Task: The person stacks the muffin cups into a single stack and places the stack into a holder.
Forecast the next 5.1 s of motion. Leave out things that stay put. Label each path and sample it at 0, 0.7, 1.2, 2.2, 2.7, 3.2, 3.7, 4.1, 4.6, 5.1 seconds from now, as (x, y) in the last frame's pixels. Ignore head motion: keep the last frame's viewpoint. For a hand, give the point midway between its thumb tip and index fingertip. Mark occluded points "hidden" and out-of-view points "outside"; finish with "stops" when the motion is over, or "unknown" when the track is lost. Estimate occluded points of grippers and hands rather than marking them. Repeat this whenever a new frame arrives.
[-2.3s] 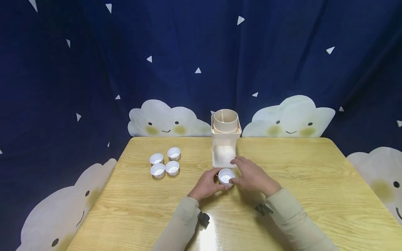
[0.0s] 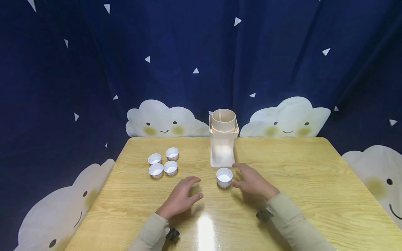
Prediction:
left hand: (203, 187) (203, 187) (200, 187) (199, 187) (193, 183) (167, 170) (155, 168) (158, 169) stops

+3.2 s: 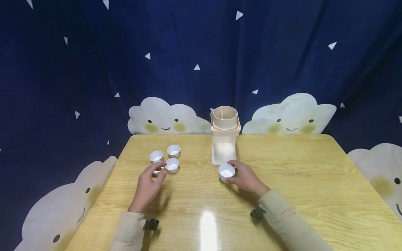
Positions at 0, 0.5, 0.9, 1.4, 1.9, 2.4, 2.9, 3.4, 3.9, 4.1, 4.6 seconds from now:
white muffin cup: (158, 168) (158, 168) (157, 168) (156, 169) (156, 169) (157, 170) (157, 170) (159, 169) (159, 166) (161, 165) (171, 160)
left hand: (168, 168) (156, 165) (159, 167) (158, 166) (158, 168) (159, 170) (159, 170) (161, 169) (161, 165) (162, 164) (173, 160)

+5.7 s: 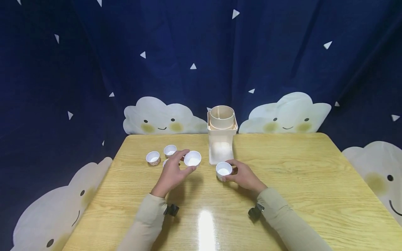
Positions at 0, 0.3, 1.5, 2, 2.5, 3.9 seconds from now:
white muffin cup: (192, 160) (201, 160) (217, 162) (221, 163) (223, 164) (224, 168)
left hand: (194, 159) (202, 159) (219, 160) (223, 162) stops

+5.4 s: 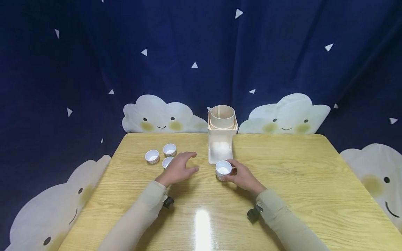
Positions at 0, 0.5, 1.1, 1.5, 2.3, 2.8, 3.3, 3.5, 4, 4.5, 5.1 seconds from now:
left hand: (199, 160) (191, 158) (170, 154) (163, 157) (154, 155) (155, 154) (155, 154) (155, 154) (155, 155) stops

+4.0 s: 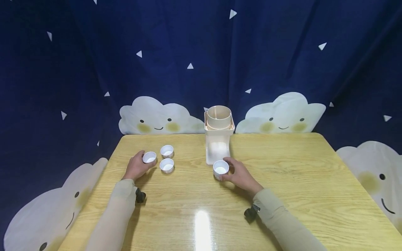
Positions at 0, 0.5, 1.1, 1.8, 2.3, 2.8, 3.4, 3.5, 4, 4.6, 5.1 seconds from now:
white muffin cup: (150, 158) (149, 158) (148, 160) (154, 153) (159, 152) (175, 152) (189, 152) (192, 153) (207, 155) (215, 158) (217, 160)
left hand: (152, 156) (152, 157) (151, 159) (156, 152) (162, 151) (179, 152) (192, 152) (195, 152) (210, 155) (219, 158) (219, 159)

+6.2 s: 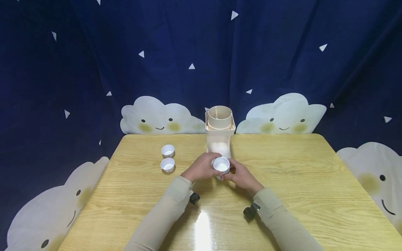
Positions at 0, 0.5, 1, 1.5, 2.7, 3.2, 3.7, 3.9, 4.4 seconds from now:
left hand: (224, 167) (224, 167) (224, 166) (223, 164) (203, 163) (188, 157) (174, 154) (171, 157) (171, 163)

